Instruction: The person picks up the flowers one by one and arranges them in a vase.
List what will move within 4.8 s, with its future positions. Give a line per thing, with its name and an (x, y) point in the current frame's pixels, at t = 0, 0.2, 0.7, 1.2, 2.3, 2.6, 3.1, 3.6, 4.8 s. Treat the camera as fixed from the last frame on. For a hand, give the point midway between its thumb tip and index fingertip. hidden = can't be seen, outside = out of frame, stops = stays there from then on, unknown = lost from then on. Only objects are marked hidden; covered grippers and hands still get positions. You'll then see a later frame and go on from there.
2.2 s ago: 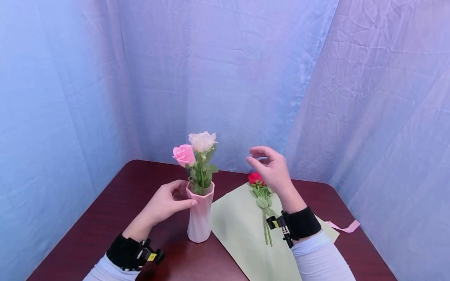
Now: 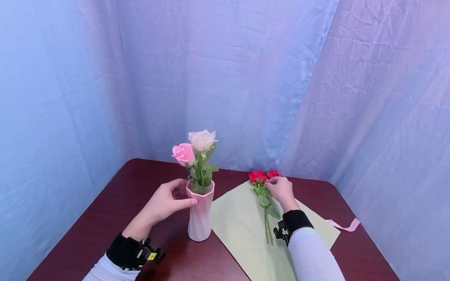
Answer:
red rose: (273, 181) (273, 181) (272, 185) (271, 186) (273, 188) (274, 188) (275, 186) (270, 181) (264, 180)
right hand: (268, 184) (269, 187) (270, 194) (269, 197) (271, 197) (272, 196) (274, 193) (269, 185) (264, 182)

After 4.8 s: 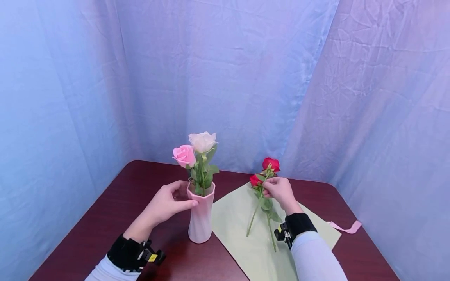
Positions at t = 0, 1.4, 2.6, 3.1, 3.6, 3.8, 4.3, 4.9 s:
red rose: (264, 182) (271, 175) (282, 163) (285, 159) (286, 155) stops
right hand: (264, 184) (269, 177) (281, 165) (285, 160) (285, 156) stops

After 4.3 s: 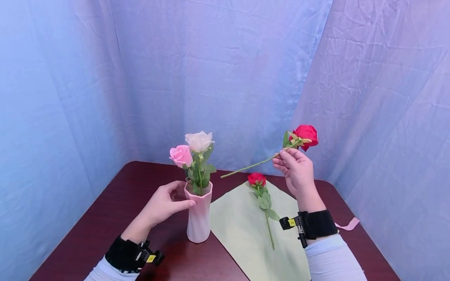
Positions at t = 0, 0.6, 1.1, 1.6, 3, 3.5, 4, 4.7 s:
red rose: (282, 151) (281, 151) (277, 150) (273, 148) (260, 148) (255, 148) (249, 149) (245, 150)
right hand: (282, 152) (281, 151) (278, 151) (272, 150) (257, 152) (252, 153) (246, 155) (241, 158)

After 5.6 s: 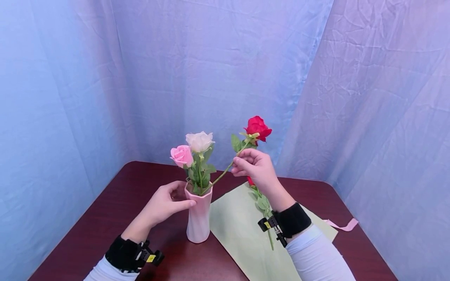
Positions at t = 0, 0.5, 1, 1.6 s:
red rose: (241, 151) (238, 150) (233, 152) (227, 156)
right hand: (236, 160) (233, 162) (227, 165) (221, 169)

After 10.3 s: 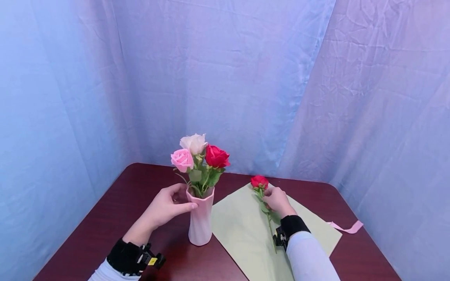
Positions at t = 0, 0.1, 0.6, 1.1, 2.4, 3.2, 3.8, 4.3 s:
red rose: (266, 203) (266, 203) (265, 203) (265, 202) (259, 194) (262, 188) (269, 181) (276, 175)
right hand: (264, 196) (264, 197) (265, 202) (265, 201) (260, 190) (265, 182) (273, 177) (280, 172)

